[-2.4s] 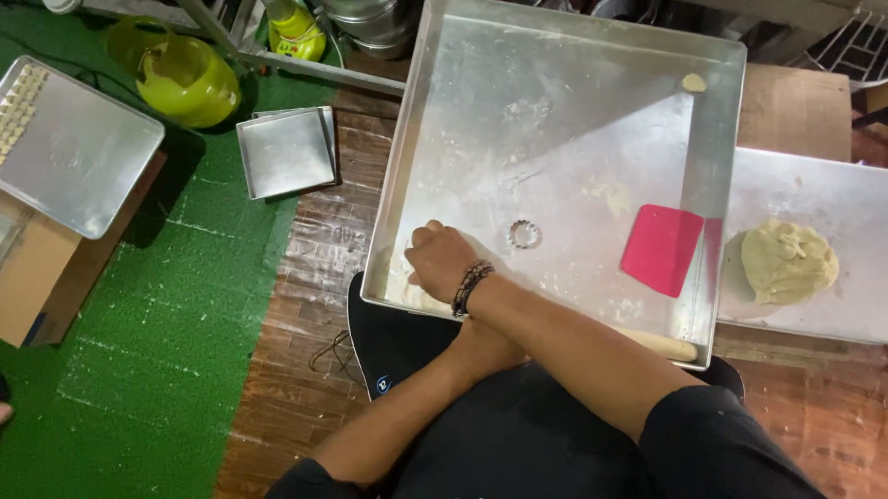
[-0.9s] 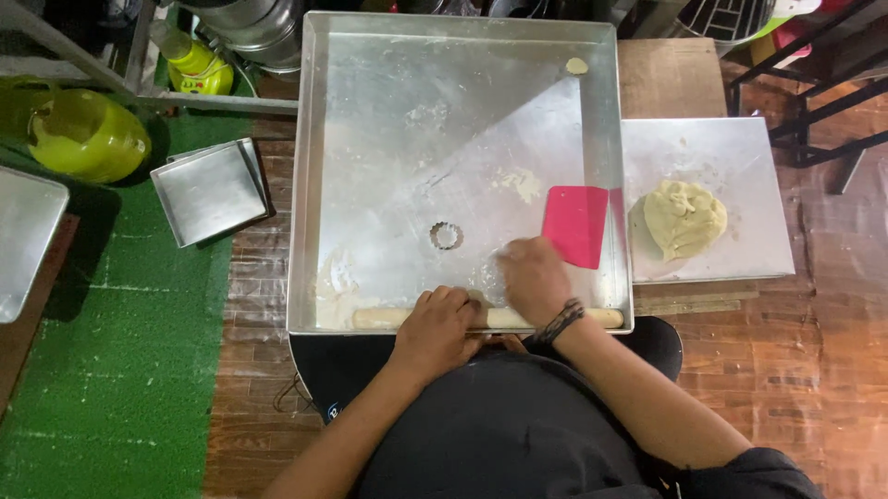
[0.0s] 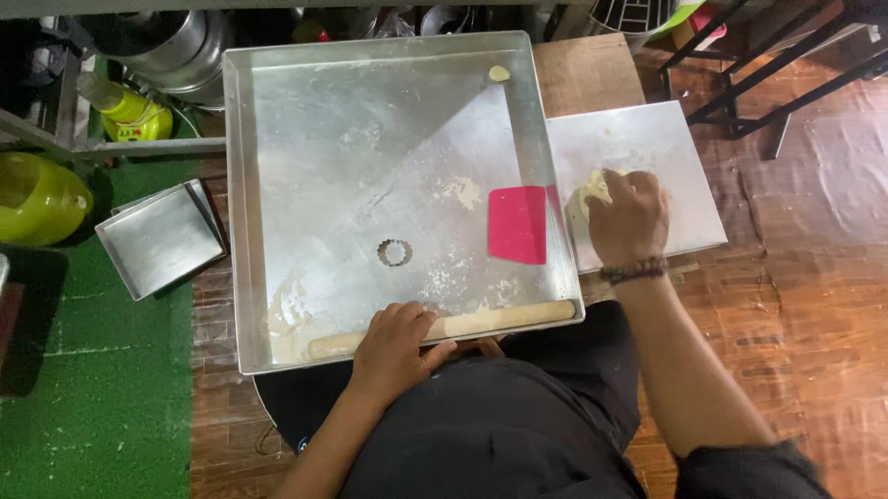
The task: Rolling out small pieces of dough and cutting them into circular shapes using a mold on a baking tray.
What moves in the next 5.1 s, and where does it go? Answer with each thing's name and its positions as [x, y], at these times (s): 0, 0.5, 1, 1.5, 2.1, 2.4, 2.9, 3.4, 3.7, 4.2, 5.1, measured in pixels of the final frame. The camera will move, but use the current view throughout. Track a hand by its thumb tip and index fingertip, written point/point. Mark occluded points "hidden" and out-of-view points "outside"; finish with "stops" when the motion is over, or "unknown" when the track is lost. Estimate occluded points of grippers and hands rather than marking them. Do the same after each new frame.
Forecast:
small piece of dough: hidden hidden hidden hidden hidden [631, 198] [644, 203] [659, 202] [607, 202] hidden hidden
left hand: [454, 346]/[435, 318] [451, 346]/[432, 319] [450, 344]/[431, 320] [451, 343]/[432, 320] [451, 343]/[433, 318] [451, 342]/[432, 318] [447, 338]/[430, 319] [438, 332]/[429, 310] [448, 309]/[443, 291] [441, 263]/[454, 236] [516, 368]/[501, 257]
right hand: [587, 197]/[602, 184] [597, 197]/[604, 192] [594, 198]/[598, 194] [601, 201]/[595, 193] [611, 209]/[612, 195] [632, 203]/[622, 195] [636, 208]/[647, 193] [659, 196]/[676, 196] [624, 206]/[636, 186] [430, 312]/[430, 317] [533, 260]/[431, 221]

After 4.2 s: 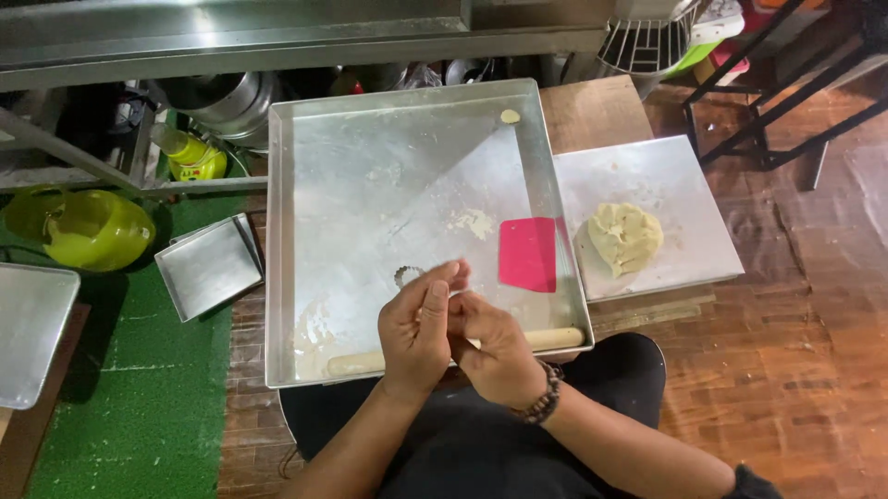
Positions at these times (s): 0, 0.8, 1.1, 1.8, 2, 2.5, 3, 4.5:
left hand: [442, 286]/[455, 261] [495, 377]/[480, 276] [494, 383]/[479, 263] [498, 388]/[491, 268] [459, 288]/[408, 260] [525, 370]/[510, 248] [423, 298]/[415, 235] [459, 321]/[453, 295]
right hand: [433, 331]/[431, 335] [519, 282]/[432, 247] [431, 353]/[440, 274] [454, 356]/[490, 253] [499, 284]/[475, 224] [486, 259]/[445, 254] [532, 310]/[497, 232] [464, 307]/[467, 296]

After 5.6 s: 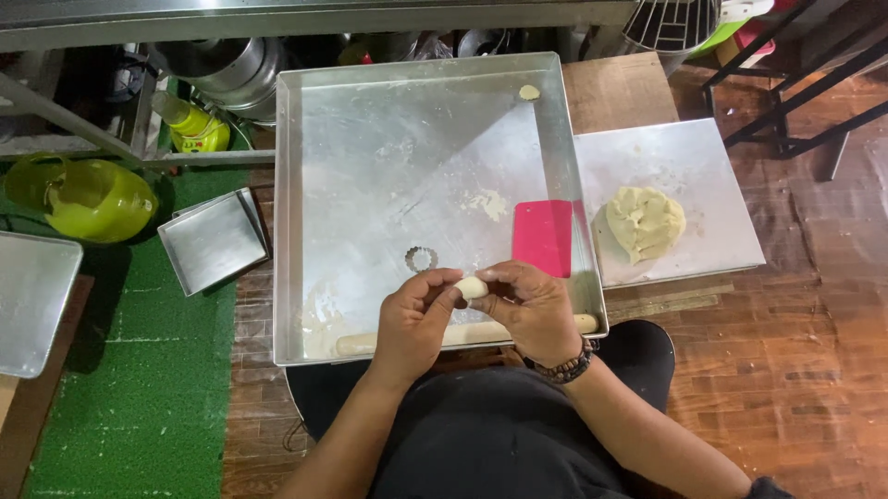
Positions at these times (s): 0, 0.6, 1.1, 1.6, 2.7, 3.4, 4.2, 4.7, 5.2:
left hand: [458, 291]/[460, 271] [458, 293]/[457, 273] [466, 296]/[467, 271] [460, 286]/[463, 272] [463, 294]/[457, 293] [471, 311]/[469, 285] [452, 302]/[461, 269] [463, 272]/[466, 240] [533, 368]/[530, 261]
right hand: [469, 298]/[481, 276] [467, 304]/[477, 298] [480, 284]/[489, 286] [481, 291]/[486, 269] [477, 304]/[484, 291] [470, 307]/[483, 295] [471, 295]/[469, 294] [454, 309]/[451, 310] [541, 255]/[492, 212]

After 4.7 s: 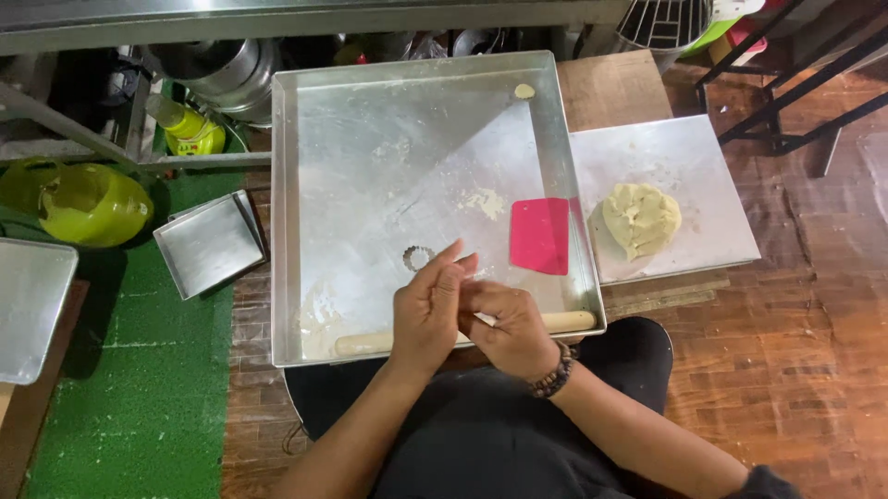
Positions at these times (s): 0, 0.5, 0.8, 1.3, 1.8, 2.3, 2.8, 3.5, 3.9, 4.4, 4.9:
left hand: [462, 272]/[465, 240] [533, 366]/[529, 259] [518, 311]/[506, 250] [511, 339]/[500, 265] [478, 360]/[466, 249] [511, 394]/[512, 283] [508, 354]/[483, 242] [527, 340]/[502, 239] [547, 359]/[527, 261] [508, 340]/[506, 244] [448, 266]/[423, 201]
right hand: [453, 309]/[451, 310] [540, 254]/[491, 212] [445, 322]/[432, 272] [487, 307]/[470, 275] [470, 282]/[419, 260] [429, 320]/[421, 278] [526, 304]/[483, 219] [489, 242]/[439, 223] [467, 256]/[437, 244] [445, 289]/[433, 276] [440, 284]/[440, 269]

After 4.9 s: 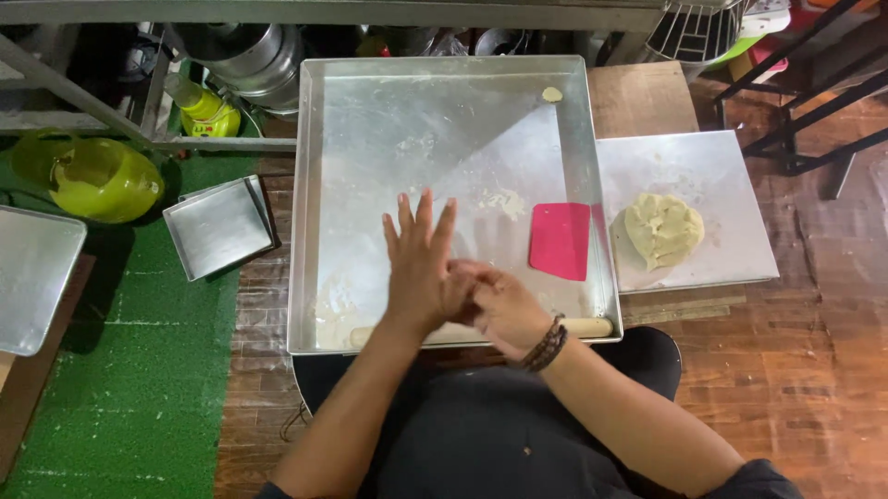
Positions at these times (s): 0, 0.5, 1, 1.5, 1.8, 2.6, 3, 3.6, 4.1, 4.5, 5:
wooden rolling pin: [480, 333] [480, 333] [480, 333] [469, 336] [473, 327] [473, 276] [469, 263] [463, 254] [468, 269] [464, 264] [463, 260]
small piece of dough: hidden [468, 276] [422, 278] [416, 273] stops
fluted round metal cutter: [434, 251] [428, 246] [390, 220] stops
left hand: [472, 267]/[449, 200] [432, 264]/[432, 253] [381, 250]/[378, 238] [400, 346]/[398, 345] [395, 336]/[405, 328] [391, 300]/[401, 284] [398, 279]/[399, 262] [411, 257]/[389, 222] [412, 293]/[394, 251] [413, 279]/[391, 236] [411, 278]/[389, 238]
right hand: [456, 283]/[456, 268] [467, 289]/[458, 267] [422, 287]/[417, 271] [505, 345]/[500, 325] [506, 341]/[493, 316] [503, 283]/[490, 265] [503, 270]/[487, 251] [491, 256]/[480, 231] [490, 298]/[487, 258] [478, 287]/[487, 241] [480, 282]/[483, 238]

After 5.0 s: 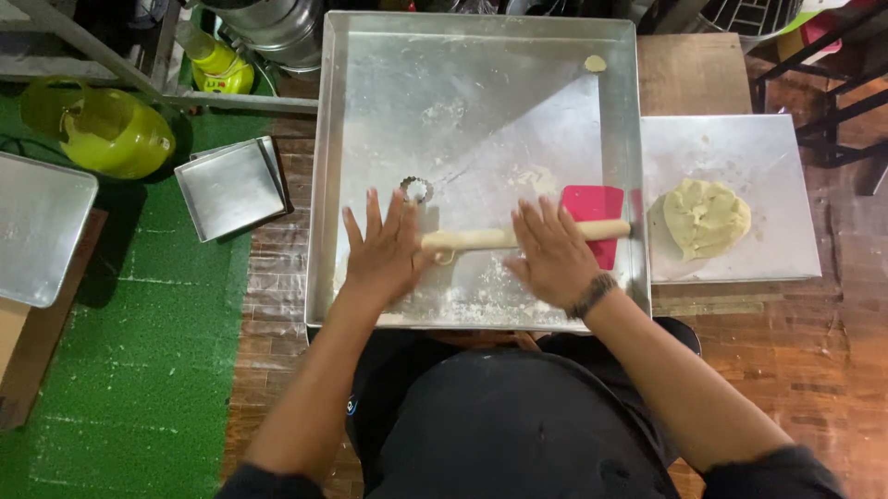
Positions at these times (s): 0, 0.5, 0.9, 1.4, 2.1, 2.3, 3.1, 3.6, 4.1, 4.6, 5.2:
left hand: [435, 254]/[413, 210] [437, 290]/[416, 244] [426, 228]/[398, 189] [433, 283]/[412, 238] [436, 279]/[408, 234] [435, 270]/[407, 229] [432, 273]/[409, 229] [424, 241]/[398, 196] [426, 254]/[405, 206] [430, 284]/[410, 237] [430, 281]/[408, 240]
right hand: [505, 262]/[511, 216] [510, 290]/[510, 242] [493, 243]/[503, 194] [508, 285]/[506, 238] [508, 276]/[511, 231] [506, 274]/[511, 226] [504, 275]/[513, 221] [488, 239]/[506, 187] [494, 248]/[507, 198] [504, 281]/[512, 226] [503, 277]/[510, 226]

